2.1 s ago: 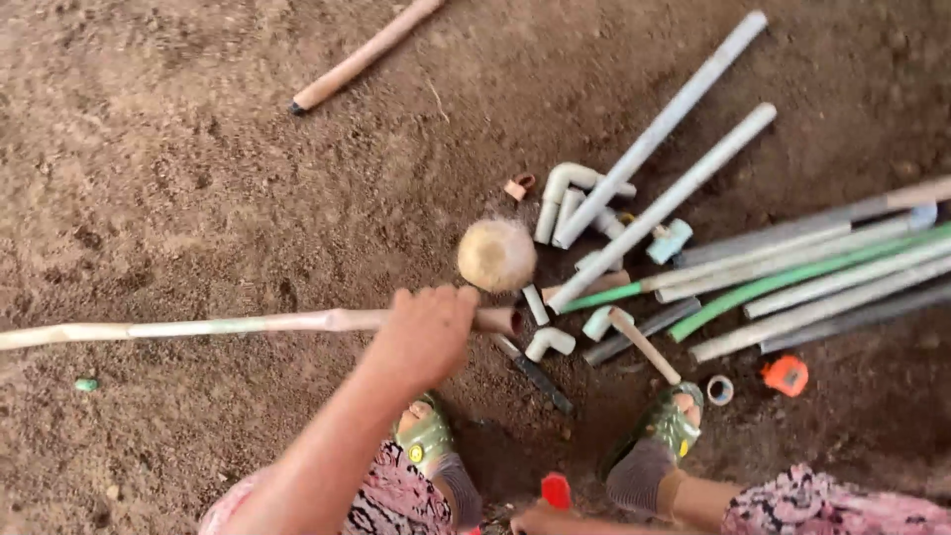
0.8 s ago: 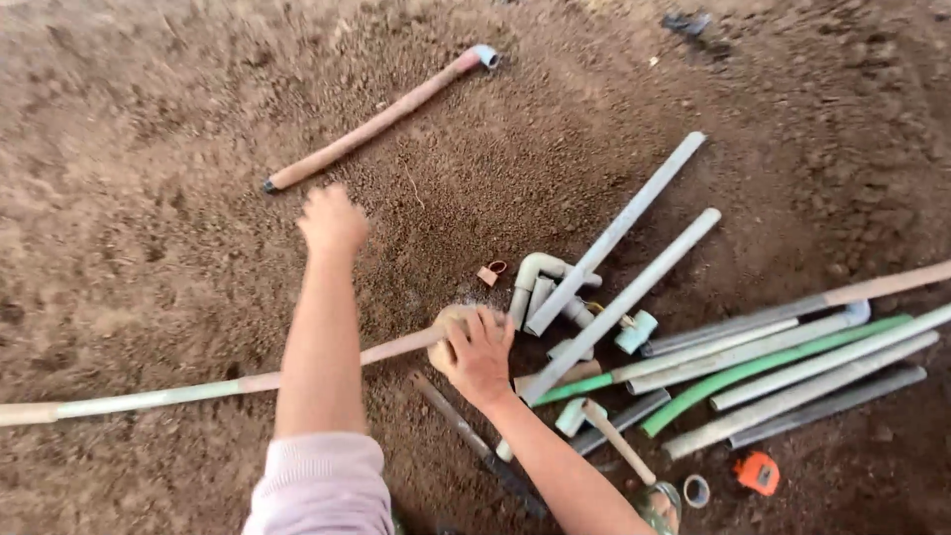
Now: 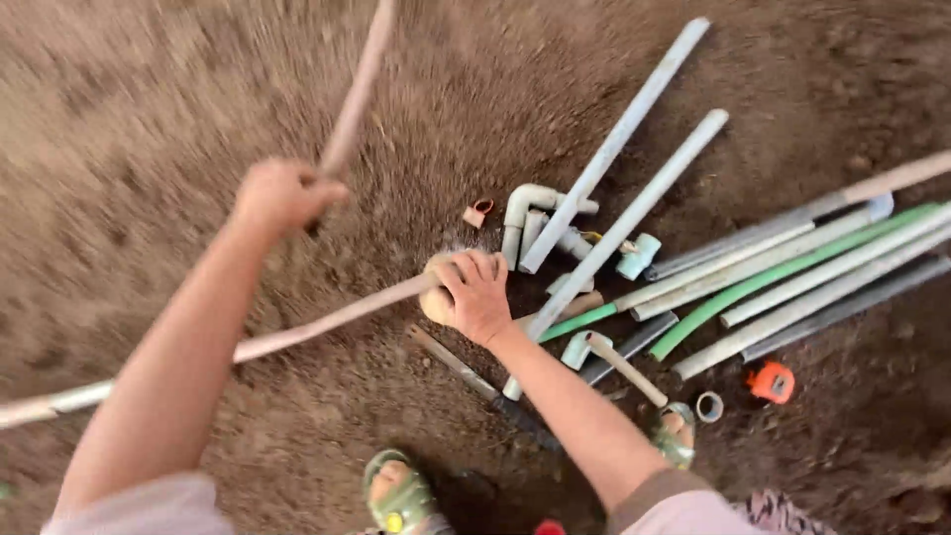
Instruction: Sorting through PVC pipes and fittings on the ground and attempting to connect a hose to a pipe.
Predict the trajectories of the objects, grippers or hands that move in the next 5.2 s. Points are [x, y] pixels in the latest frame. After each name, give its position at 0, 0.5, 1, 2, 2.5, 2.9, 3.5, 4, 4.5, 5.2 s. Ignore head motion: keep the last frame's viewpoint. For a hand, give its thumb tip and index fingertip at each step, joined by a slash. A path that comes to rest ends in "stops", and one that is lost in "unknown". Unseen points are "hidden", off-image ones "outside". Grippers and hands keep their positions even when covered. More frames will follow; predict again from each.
long jointed pink, green and cream pipe: [245, 351] [220, 366] stops
curved pink pipe with elbow: [361, 82] hidden outside [810, 216] [909, 226] outside outside outside [949, 283] [914, 263]
black rubber strip wrapping: [314, 227] [525, 441] [620, 318] [534, 267] [551, 248] [561, 255] [573, 258] [549, 263] [543, 264] [557, 214]
left hand: [352, 204]/[328, 206] [552, 344]/[544, 338] [620, 271]/[623, 270] [546, 271]/[536, 248] [541, 270]/[536, 235] [549, 264]/[552, 241] [570, 275]/[566, 242] [529, 247]/[537, 242] [524, 241]/[529, 243] [564, 250]/[543, 208]
right hand: [436, 284]/[434, 273] [658, 123]/[599, 150] [742, 126]/[735, 113] [639, 164]/[638, 166] [661, 192]/[669, 178] [675, 218]/[689, 190] [710, 190]/[711, 192] [677, 228]/[693, 216] [682, 234]/[691, 220] [693, 188]/[705, 190]

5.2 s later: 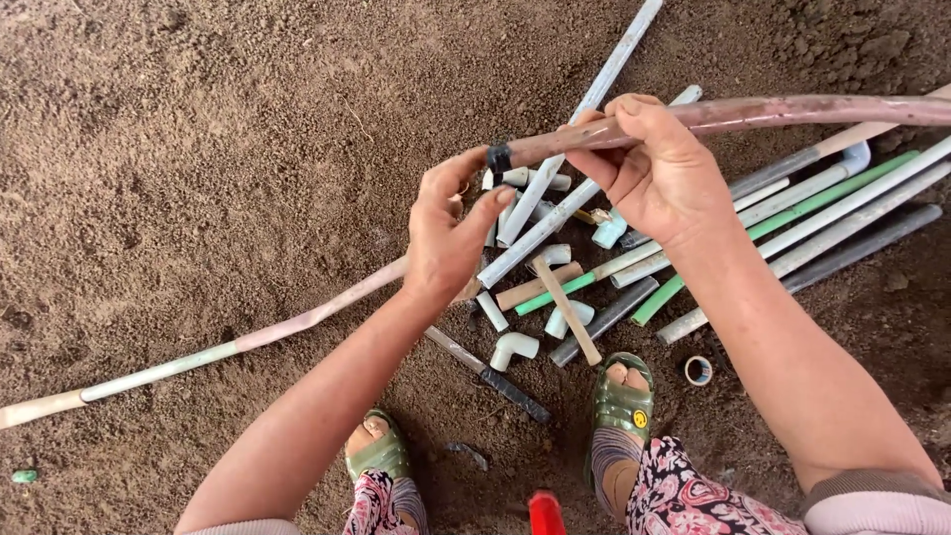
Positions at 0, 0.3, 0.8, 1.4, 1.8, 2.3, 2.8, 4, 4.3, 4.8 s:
curved pink pipe with elbow: [736, 113] [734, 113] [735, 95] [732, 100] [760, 103] [735, 106] [709, 121] [636, 150] [657, 155] [686, 165]
black rubber strip wrapping: [498, 158] [495, 170] [494, 215] [396, 188] [338, 195] [344, 219] stops
left hand: [504, 188]/[485, 153] [509, 208]/[513, 208] [495, 202]/[503, 211] [395, 162]/[401, 172] [342, 207]/[320, 199] [525, 229]/[510, 208] [508, 222]/[514, 228] [559, 277]/[543, 253] [568, 282]/[560, 274] [520, 254]/[519, 260]
right hand: [610, 114]/[620, 114] [603, 115]/[622, 112] [592, 149]/[601, 141] [608, 173]/[614, 162] [625, 159]/[629, 155] [613, 162]/[616, 154] [606, 167]/[613, 160] [582, 192]/[589, 187] [600, 187]/[607, 191] [634, 189]/[636, 194]

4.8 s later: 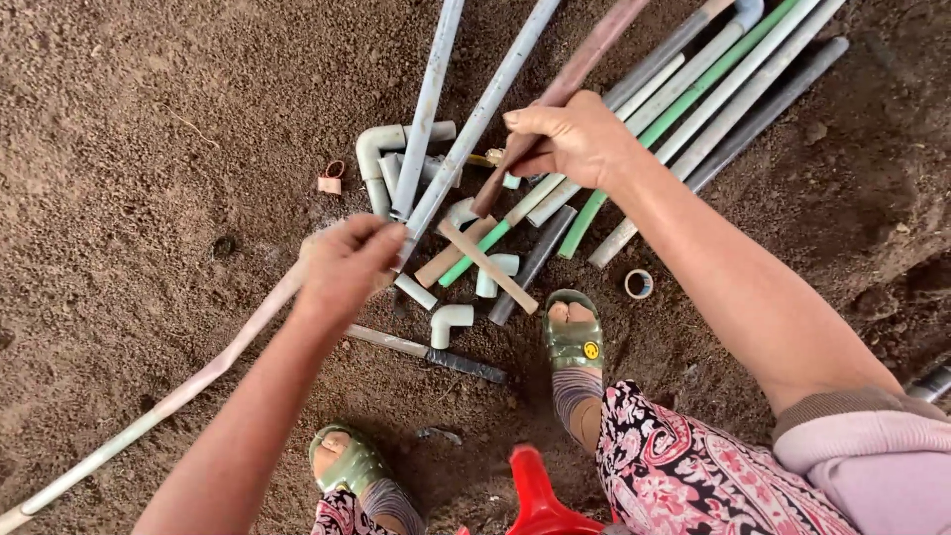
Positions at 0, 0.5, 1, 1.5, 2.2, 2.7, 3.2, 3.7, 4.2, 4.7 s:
long jointed pink, green and cream pipe: [157, 413] [157, 413] [157, 413] [162, 411] [168, 421] [168, 424] [180, 416] [304, 303] stops
curved pink pipe with elbow: [572, 74] [621, 74] [611, 79] [612, 63] stops
short thin tan pipe: [487, 266] [487, 266] [487, 266] [487, 266] [470, 214] [537, 123] [600, 119] stops
dark grey pipe joined to pink section: [691, 27] [691, 27] [691, 27] [691, 27] [691, 27] [691, 27] [691, 27] [691, 27] [726, 5] [714, 22]
left hand: [404, 240]/[405, 247] [212, 257]/[182, 223] [263, 265]/[237, 248] [310, 294]/[287, 267] [324, 312]/[316, 304] [329, 301]/[307, 284] [312, 296]/[309, 312] [290, 310]/[285, 301] [294, 312]/[289, 306] [300, 307]/[292, 301]
right hand: [504, 130]/[509, 133] [549, 125]/[558, 127] [545, 112]/[561, 117] [532, 180]/[530, 174] [507, 249]/[491, 226] [551, 168]/[534, 158] [633, 148]/[641, 133] [628, 128]/[630, 112] [587, 101]/[593, 106] [595, 116]/[596, 119]

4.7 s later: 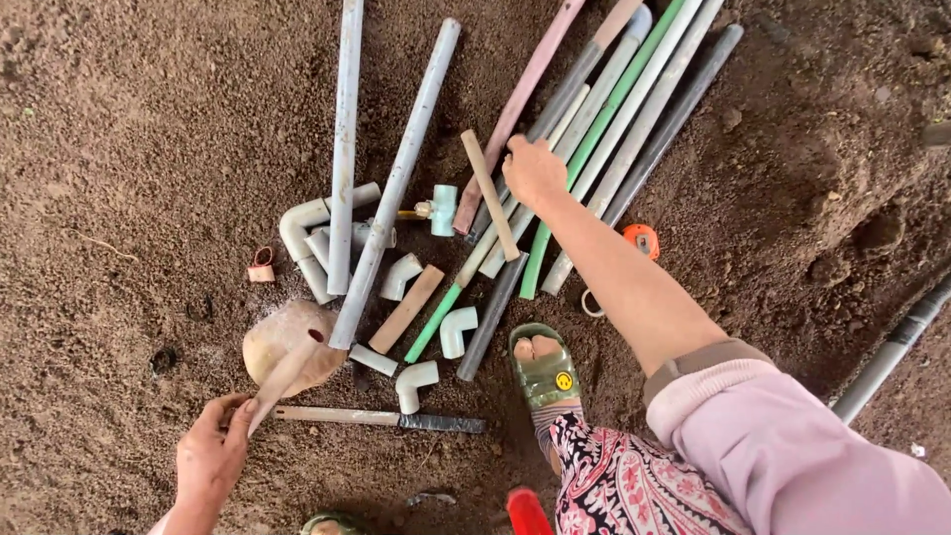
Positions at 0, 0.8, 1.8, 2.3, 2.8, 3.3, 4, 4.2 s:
pale grey straight PVC pipe: [636, 97] [636, 97] [636, 98] [637, 101] [637, 101] [626, 114] [610, 107] [575, 116]
dark grey pipe joined to pink section: [585, 62] [564, 85] [572, 67] stops
grey pipe with blue elbow: [576, 128] [576, 128] [576, 128] [560, 150] [537, 162] stops
left hand: [253, 407]/[246, 401] [253, 418]/[253, 413] [258, 411]/[257, 414] [256, 415]/[255, 412] [258, 414]/[256, 411] [258, 416]/[256, 413] stops
right hand: [512, 152]/[515, 154] [514, 139]/[522, 118] [553, 209]/[561, 203] [514, 194]/[561, 179] [539, 174]/[562, 157] [595, 173]/[605, 163] [565, 171]/[577, 159] [522, 183]/[558, 161]

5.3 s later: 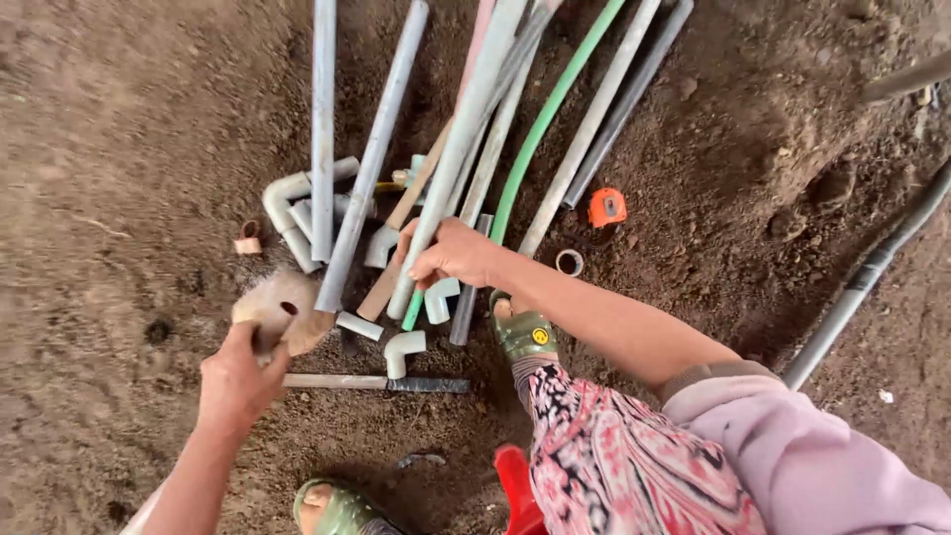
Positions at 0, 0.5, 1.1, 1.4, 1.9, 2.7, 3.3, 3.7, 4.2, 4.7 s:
long jointed pink, green and cream pipe: [267, 330] outside outside outside outside outside outside outside outside outside
pale grey straight PVC pipe: [464, 134] [622, 113] hidden [363, 271] [321, 248] [375, 242] [369, 244] [330, 269] [359, 278] [305, 328]
left hand: [290, 352]/[265, 339] outside [49, 493]/[53, 453] [196, 442]/[170, 413] [240, 441]/[215, 410] [284, 418]/[262, 381] [290, 426]/[274, 389] [319, 425]/[291, 395] [318, 417]/[281, 397] [320, 420]/[293, 417]
right hand: [406, 279]/[398, 256] [465, 289]/[478, 271] outside [291, 321]/[261, 283] [269, 314]/[260, 285] [308, 325]/[309, 291] [305, 330]/[308, 301] [292, 358]/[298, 324] [292, 361]/[307, 332] [260, 409]/[273, 369]

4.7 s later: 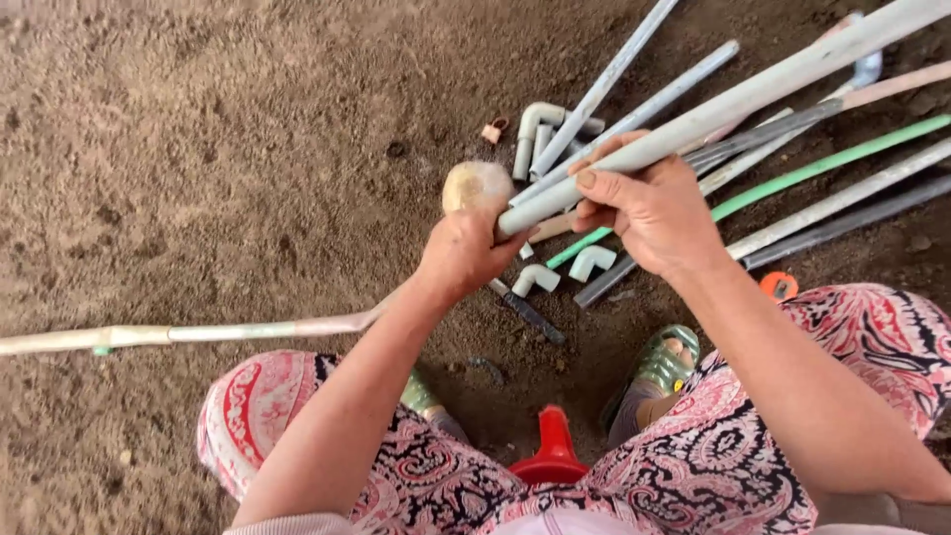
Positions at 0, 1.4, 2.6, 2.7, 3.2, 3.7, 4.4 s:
long jointed pink, green and cream pipe: [293, 328] [309, 310] [304, 308] [304, 308] [303, 317] [307, 308] [246, 312]
pale grey straight PVC pipe: [736, 104] [762, 128] [726, 126] [725, 129] [736, 126] [753, 119] hidden
left hand: [528, 238]/[507, 226] [503, 215]/[482, 208] [505, 222]/[495, 218] [505, 223]/[496, 219] [514, 252]/[513, 244] [499, 223]/[488, 201] [503, 197]/[479, 163]
right hand: [568, 175]/[587, 159] [635, 133]/[638, 144] [648, 126]/[654, 133] [642, 133]/[650, 137] [619, 168]/[627, 161] [669, 101]/[686, 111] [498, 129]/[506, 73]

